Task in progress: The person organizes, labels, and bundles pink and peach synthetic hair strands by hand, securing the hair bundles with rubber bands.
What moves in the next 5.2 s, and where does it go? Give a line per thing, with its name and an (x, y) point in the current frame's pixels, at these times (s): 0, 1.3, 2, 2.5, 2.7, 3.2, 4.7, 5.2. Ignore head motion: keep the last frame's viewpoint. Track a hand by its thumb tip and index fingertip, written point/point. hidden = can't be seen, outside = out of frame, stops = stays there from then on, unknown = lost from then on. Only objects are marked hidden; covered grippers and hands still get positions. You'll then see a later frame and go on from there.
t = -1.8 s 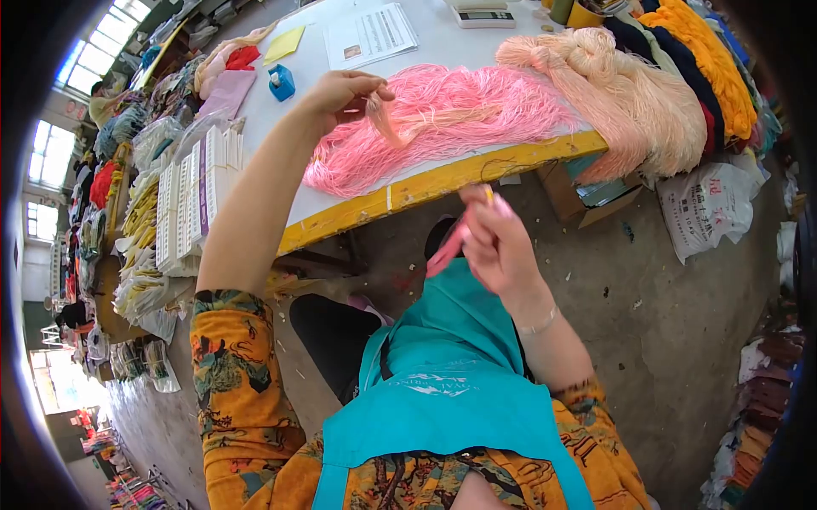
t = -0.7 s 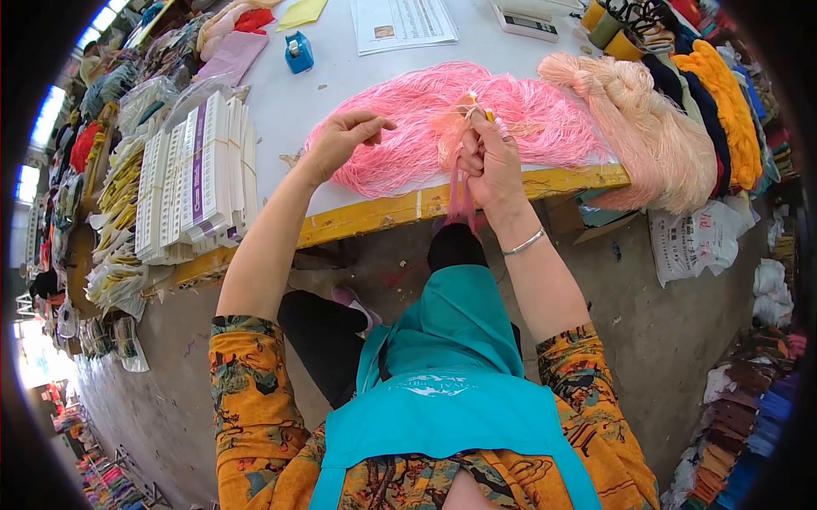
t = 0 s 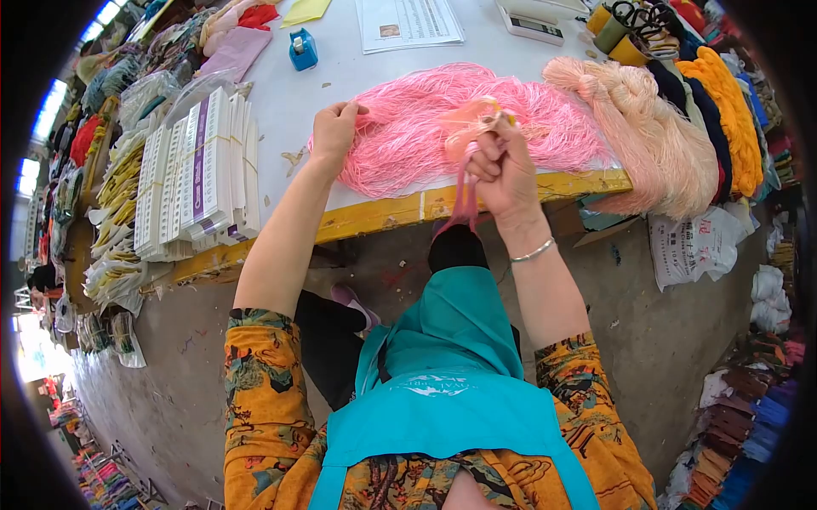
small pink hair skein: (465, 194) hidden (610, 342) (570, 336) (531, 327) (410, 323) (438, 317) (438, 317)
thin peach hair skein: (470, 124) hidden (494, 413) (482, 382) (414, 350) (325, 336) (348, 365) (330, 346)
small yellow label: hidden hidden (499, 379) (519, 349) (392, 327) (302, 327) (350, 347) (337, 346)

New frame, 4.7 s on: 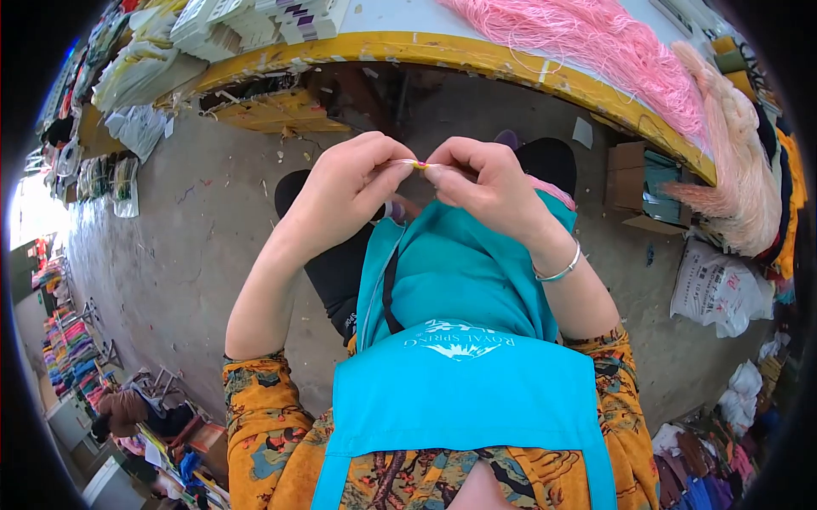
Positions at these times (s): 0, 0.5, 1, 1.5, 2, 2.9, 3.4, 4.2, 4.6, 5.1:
thin peach hair skein: (406, 191) (390, 158) (396, 157) (393, 163) (393, 161) (392, 164) (395, 166) (396, 165) (399, 176) (393, 179)
small yellow label: (420, 166) (401, 160) (406, 162) (403, 168) (401, 169) (401, 169) (403, 171) (403, 170) (398, 172) (381, 168)
left hand: (403, 169)/(404, 160) (392, 164)/(401, 158) (395, 167)/(402, 161) (392, 174)/(401, 168) (390, 175)/(398, 170) (391, 171)/(396, 170) (393, 175)/(400, 171) (395, 175)/(398, 175) (391, 179)/(392, 181) (371, 168)/(404, 148)
right hand: (439, 174)/(427, 170) (414, 171)/(409, 156) (417, 173)/(413, 163) (420, 178)/(413, 163) (416, 179)/(410, 165) (414, 174)/(410, 182) (412, 180)/(413, 176) (416, 174)/(415, 186) (405, 185)/(410, 175) (414, 174)/(403, 175)

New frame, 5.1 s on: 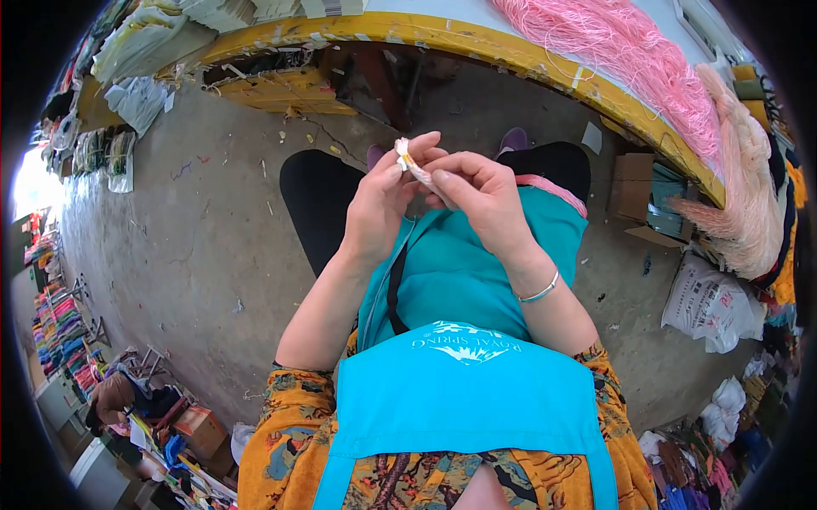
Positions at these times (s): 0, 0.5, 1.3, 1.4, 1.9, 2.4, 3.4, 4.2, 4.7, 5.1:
thin peach hair skein: (419, 173) (418, 150) (427, 168) (424, 172) (421, 180) (423, 173) (433, 155) (417, 176) (418, 176) (434, 165)
small yellow label: (407, 159) (411, 140) hidden hidden hidden hidden hidden (412, 166) (419, 157) (426, 154)
left hand: (397, 159)/(433, 140) (428, 172)/(418, 113) (417, 171)/(429, 184) (410, 165)/(422, 186) (411, 162)/(415, 181) (388, 150)/(407, 163) (422, 188)/(420, 127) (400, 156)/(406, 165) (403, 154)/(402, 144) (418, 170)/(417, 156)
right hand: (442, 169)/(430, 169) (446, 161)/(445, 160) (451, 135)/(451, 166) (450, 134)/(448, 164) (428, 140)/(438, 175) (435, 118)/(430, 145) (432, 157)/(426, 155) (432, 164)/(426, 171) (434, 159)/(426, 163) (433, 167)/(433, 167)

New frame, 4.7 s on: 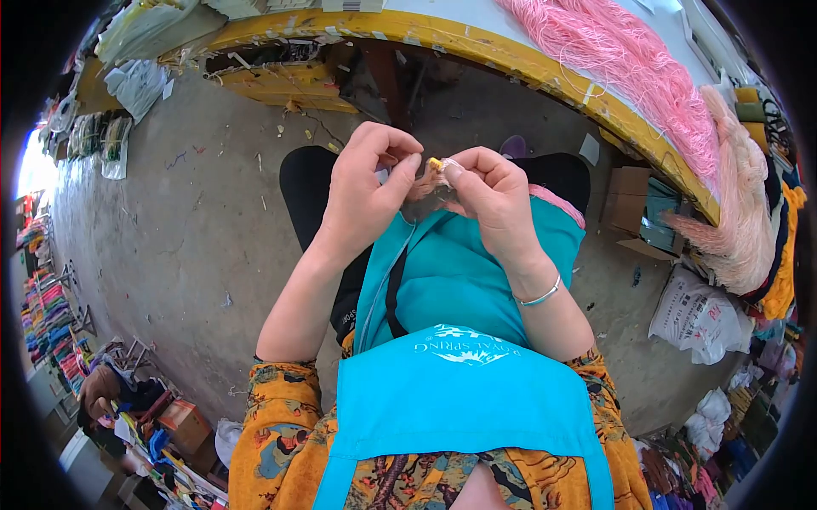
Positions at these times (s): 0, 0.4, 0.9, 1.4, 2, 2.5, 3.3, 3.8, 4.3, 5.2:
thin peach hair skein: (433, 182) (450, 172) (444, 182) (443, 174) (445, 176) (445, 176) (444, 167) (439, 176) (443, 169) (438, 164)
small yellow label: (435, 163) (442, 160) (438, 175) (432, 163) (431, 166) (428, 170) (369, 121) hidden hidden hidden
left hand: (419, 159)/(419, 149) (433, 176)/(434, 162) (423, 184)/(429, 176) (424, 169)/(431, 168) (421, 168)/(424, 170) (415, 170)/(415, 176) (357, 124)/(360, 128) (292, 47)/(294, 49) (297, 47)/(294, 52) (428, 141)/(445, 130)
right hand: (451, 166)/(442, 170) (448, 174)/(448, 174) (445, 189)/(444, 184) (451, 169)/(444, 173) (455, 161)/(452, 175) (449, 163)/(445, 173) (464, 156)/(461, 168) (454, 167)/(454, 179) (471, 153)/(467, 168) (460, 177)/(454, 170)

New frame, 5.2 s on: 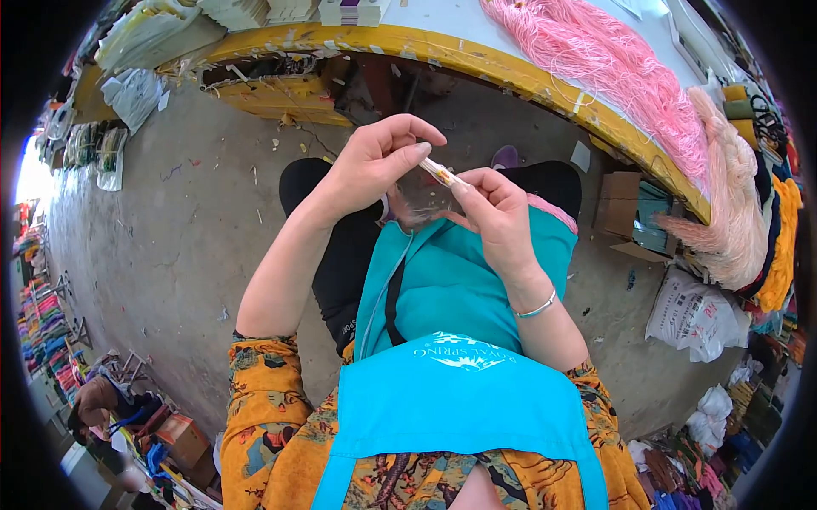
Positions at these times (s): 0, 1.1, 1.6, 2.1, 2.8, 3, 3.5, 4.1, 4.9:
thin peach hair skein: (437, 176) (453, 189) (452, 184) (449, 187) (448, 179) (450, 181) (446, 189) (444, 186) (536, 195)
small yellow and white label: (443, 176) (453, 182) (452, 177) (449, 180) (414, 160) (400, 149) (306, 72) hidden hidden
left hand: (426, 153)/(442, 143) (439, 187)/(441, 185) (436, 183)/(440, 181) (440, 184)/(441, 183) (410, 162)/(411, 165) (388, 149)/(392, 149) (305, 76)/(310, 79) (292, 56)/(294, 55) (536, 166)/(524, 174)
right hand: (457, 188)/(451, 181) (458, 192)/(455, 187) (461, 185)/(451, 182) (454, 188)/(449, 186) (480, 169)/(478, 178) (484, 169)/(481, 176) (461, 184)/(462, 194) (482, 171)/(480, 180) (539, 151)/(535, 156)

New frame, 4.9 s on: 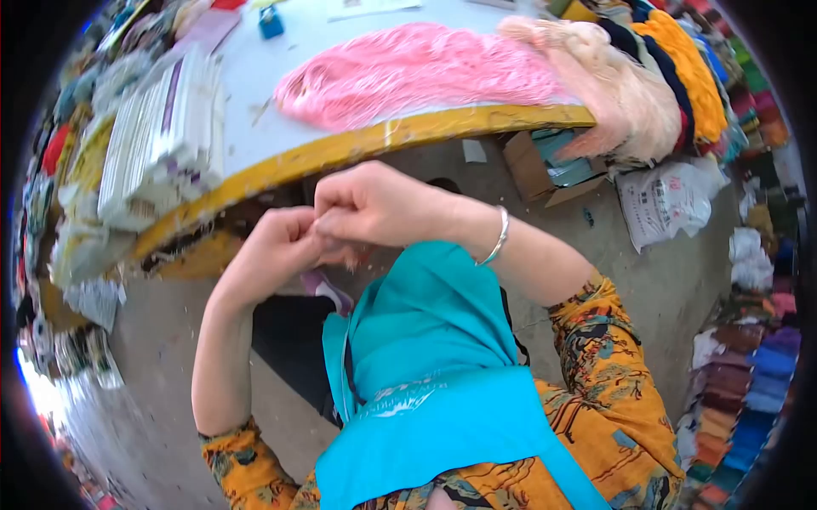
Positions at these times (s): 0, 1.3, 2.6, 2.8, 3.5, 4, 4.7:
thin peach hair skein: (351, 255) (353, 156) (50, 382) (77, 342) (199, 335) (211, 380) (213, 375)
knotted peach hair bundle: (597, 89) (593, 83) (184, 256) (220, 240) (259, 243) (231, 245) (236, 255)
left hand: (334, 237)/(337, 246) (259, 184)/(266, 196) (77, 318)/(29, 268) (120, 291)/(81, 257) (123, 269)/(131, 229) (124, 307)/(131, 239) (91, 295)/(113, 229)
right hand: (328, 226)/(333, 228) (602, 51)/(614, 45) unknown

